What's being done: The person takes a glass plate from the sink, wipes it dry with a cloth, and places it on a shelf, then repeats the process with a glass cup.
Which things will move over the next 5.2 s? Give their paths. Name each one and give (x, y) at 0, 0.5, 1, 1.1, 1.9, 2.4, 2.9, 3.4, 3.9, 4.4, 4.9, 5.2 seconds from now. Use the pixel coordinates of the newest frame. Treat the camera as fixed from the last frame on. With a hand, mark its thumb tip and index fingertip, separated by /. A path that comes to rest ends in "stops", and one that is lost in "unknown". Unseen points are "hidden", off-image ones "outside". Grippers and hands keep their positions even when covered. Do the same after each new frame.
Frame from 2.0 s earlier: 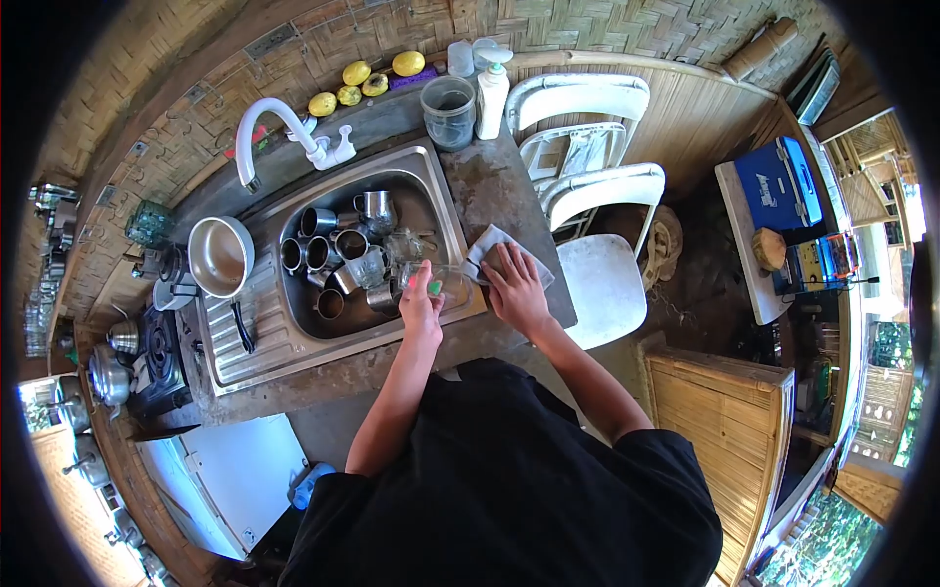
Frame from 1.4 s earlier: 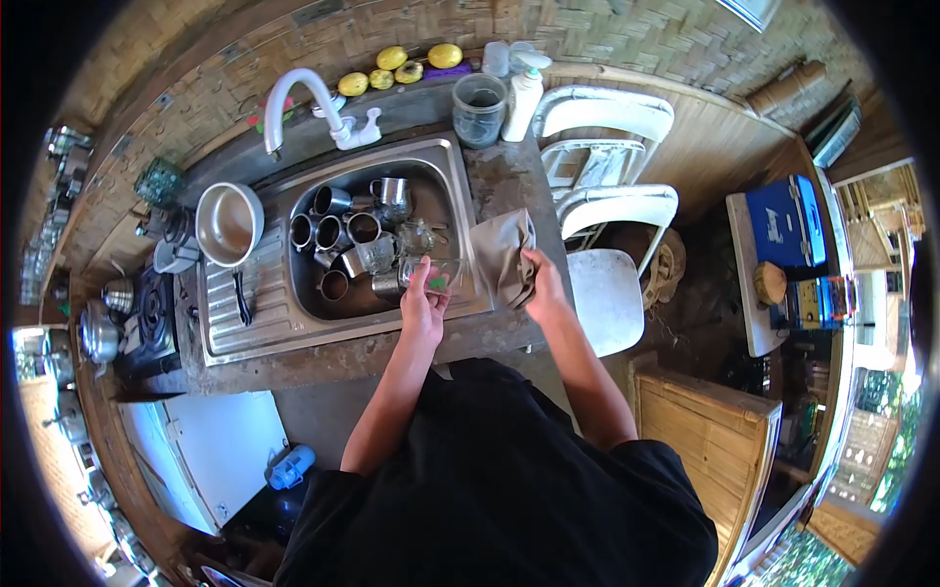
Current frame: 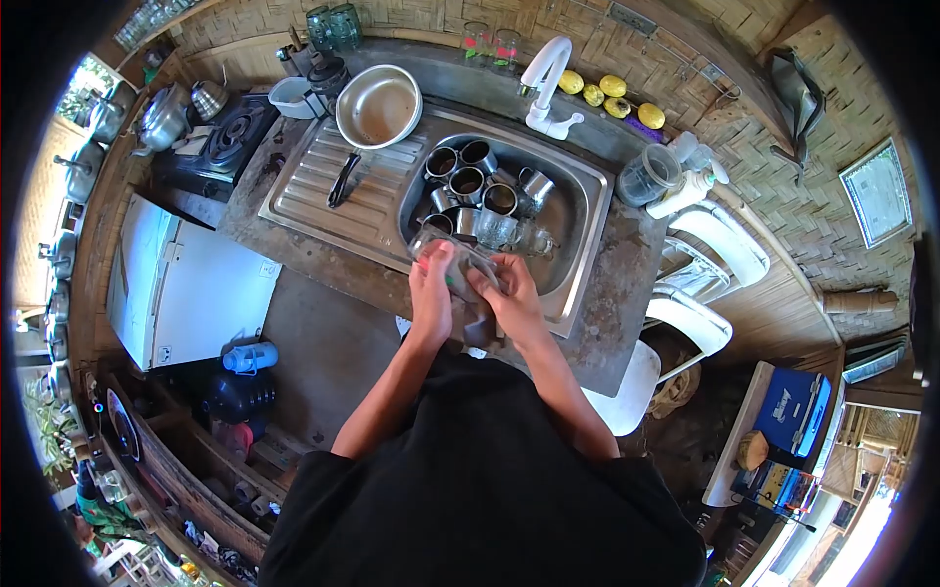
clear drinking glass with red flower print: (448, 255) (471, 247) (506, 254) (507, 255) (528, 264) (530, 266) (531, 274) (518, 264) (512, 262) (502, 249) (433, 199) (403, 200)
grey-brown drying cloth: (474, 291) (493, 293) (497, 320) (501, 316) (518, 316) (523, 305) (530, 320) (514, 315) (513, 311) (495, 287) (443, 243) (438, 237)
left hand: (440, 247)/(451, 246) (479, 233)/(484, 239) (517, 246)/(514, 237) (516, 245)/(516, 241) (537, 248)/(557, 207) (533, 244)/(544, 223) (522, 245)/(554, 245) (516, 237)/(540, 235) (500, 214)/(523, 229) (513, 216)/(513, 226) (420, 151)/(434, 167) (386, 151)/(401, 178)
right hand: (470, 276)/(484, 264) (486, 313)/(500, 262) (493, 311)/(478, 287) (500, 310)/(481, 294) (502, 327)/(491, 276) (504, 323)/(520, 265) (517, 338)/(496, 300) (500, 326)/(496, 273) (498, 323)/(495, 280) (492, 294)/(496, 245) (454, 266)/(433, 242) (450, 240)/(451, 226)

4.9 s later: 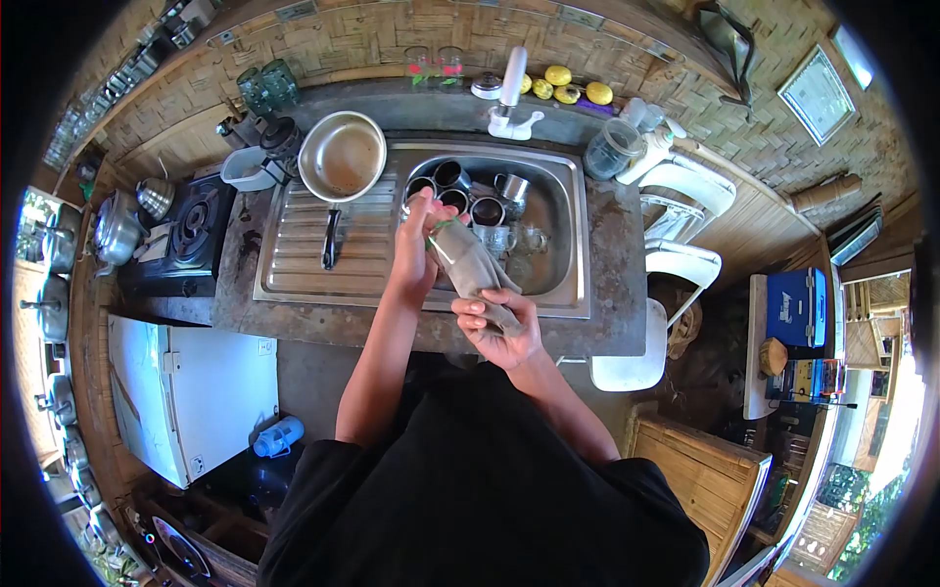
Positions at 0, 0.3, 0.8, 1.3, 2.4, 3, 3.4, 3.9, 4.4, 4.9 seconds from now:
clear drinking glass with red flower print: (446, 235) (409, 242) (398, 231) (403, 245) hidden hidden hidden (419, 231) (408, 237) (402, 245)
grey-brown drying cloth: (477, 274) (462, 269) (477, 235) (408, 220) (403, 196) (403, 193) (421, 221) (414, 258) (397, 252) (394, 245)
left hand: (421, 193)/(436, 204) (378, 200)/(398, 222) (379, 199)/(400, 213) (395, 212)/(422, 211) (383, 194)/(396, 201) (389, 200)/(398, 201) (399, 197)/(408, 207) (395, 210)/(427, 211) (391, 207)/(430, 214) (395, 204)/(427, 219)
right hand: (495, 292)/(468, 276) (478, 269)/(469, 254) (490, 235)/(498, 222) (417, 218)/(423, 185) (406, 194)/(407, 172) (402, 199)/(419, 169) (416, 217)/(440, 198) (437, 214)/(424, 209) (388, 261)/(419, 193) (386, 284)/(414, 202)

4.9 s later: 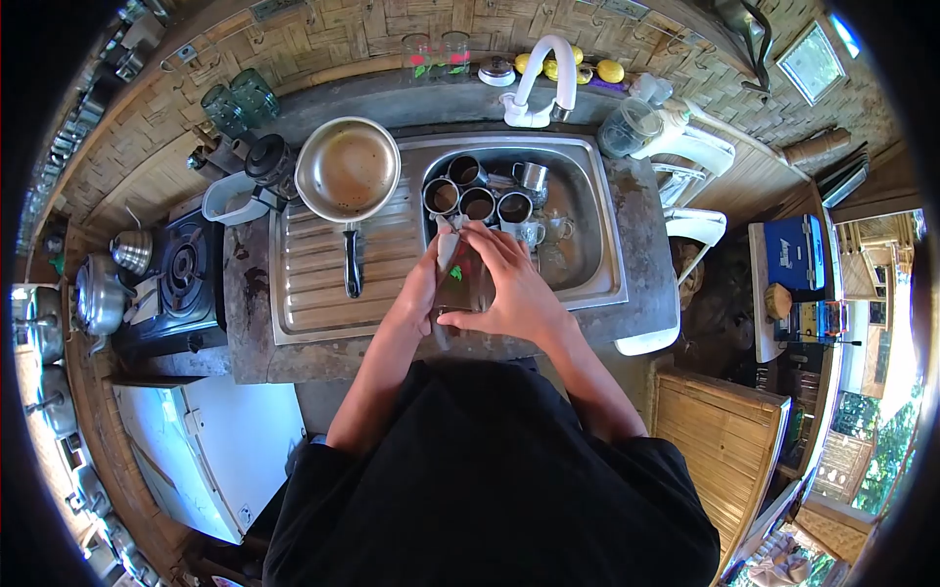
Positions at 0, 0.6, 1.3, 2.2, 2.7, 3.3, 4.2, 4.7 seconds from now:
clear drinking glass with red flower print: (461, 273) (465, 275) (436, 241) (475, 253) (479, 262) (451, 234) (445, 243) (489, 271)
grey-brown drying cloth: (446, 271) (445, 256) (412, 241) (452, 285) (444, 274) (465, 251) (452, 241) (447, 232)
left hand: (442, 227)/(475, 235) (439, 234)/(467, 235) (388, 215)/(419, 202) (438, 203)/(458, 231) (412, 201)/(436, 219) (415, 216)/(446, 225) (368, 215)/(425, 198) (399, 194)/(455, 198)
right hand: (453, 321)/(472, 225) (449, 321)/(467, 219) (456, 279)/(474, 260) (516, 235)/(490, 253) (521, 232)/(492, 252) (460, 266)/(450, 238) (494, 249)/(472, 247) (527, 267)/(504, 269)

